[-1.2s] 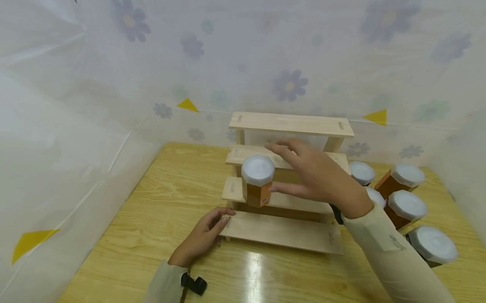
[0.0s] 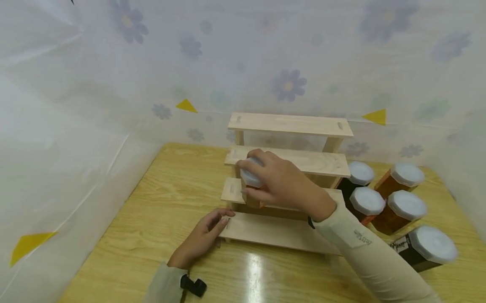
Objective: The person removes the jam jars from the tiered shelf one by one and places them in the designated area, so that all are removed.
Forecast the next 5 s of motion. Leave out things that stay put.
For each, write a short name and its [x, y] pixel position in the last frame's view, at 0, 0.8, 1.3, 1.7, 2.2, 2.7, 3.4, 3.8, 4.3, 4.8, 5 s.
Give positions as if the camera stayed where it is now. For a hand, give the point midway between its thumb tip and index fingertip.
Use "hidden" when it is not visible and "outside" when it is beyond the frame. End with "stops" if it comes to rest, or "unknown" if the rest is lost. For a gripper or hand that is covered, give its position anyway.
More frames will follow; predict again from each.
amber jam jar with white lid: [254, 183] [255, 182] [255, 182] [255, 182] [262, 182] [285, 180] [328, 189] [351, 200] [373, 210] [381, 223] [379, 228]
right hand: [242, 179] [244, 178] [245, 180] [242, 179] [252, 177] [274, 174] [319, 179] [344, 188] [367, 198] [373, 212] [370, 218]

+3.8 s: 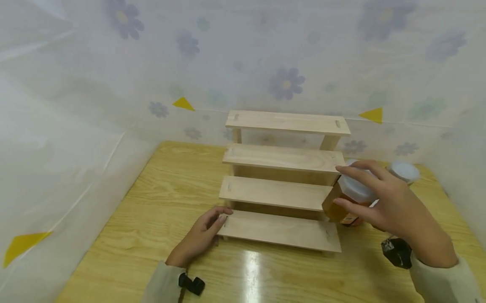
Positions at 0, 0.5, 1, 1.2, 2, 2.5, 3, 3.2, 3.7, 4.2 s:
amber jam jar with white lid: [349, 197] [371, 206] [378, 220] [376, 225] [367, 236] [364, 239] stops
left hand: [231, 215] [230, 216] [230, 216] [230, 216] [230, 216] [230, 215] [230, 215] [230, 215] [230, 216] [221, 205]
right hand: [342, 186] [364, 195] [370, 208] [367, 215] [356, 230] [353, 234] [354, 233] [354, 233] [353, 232] [367, 222]

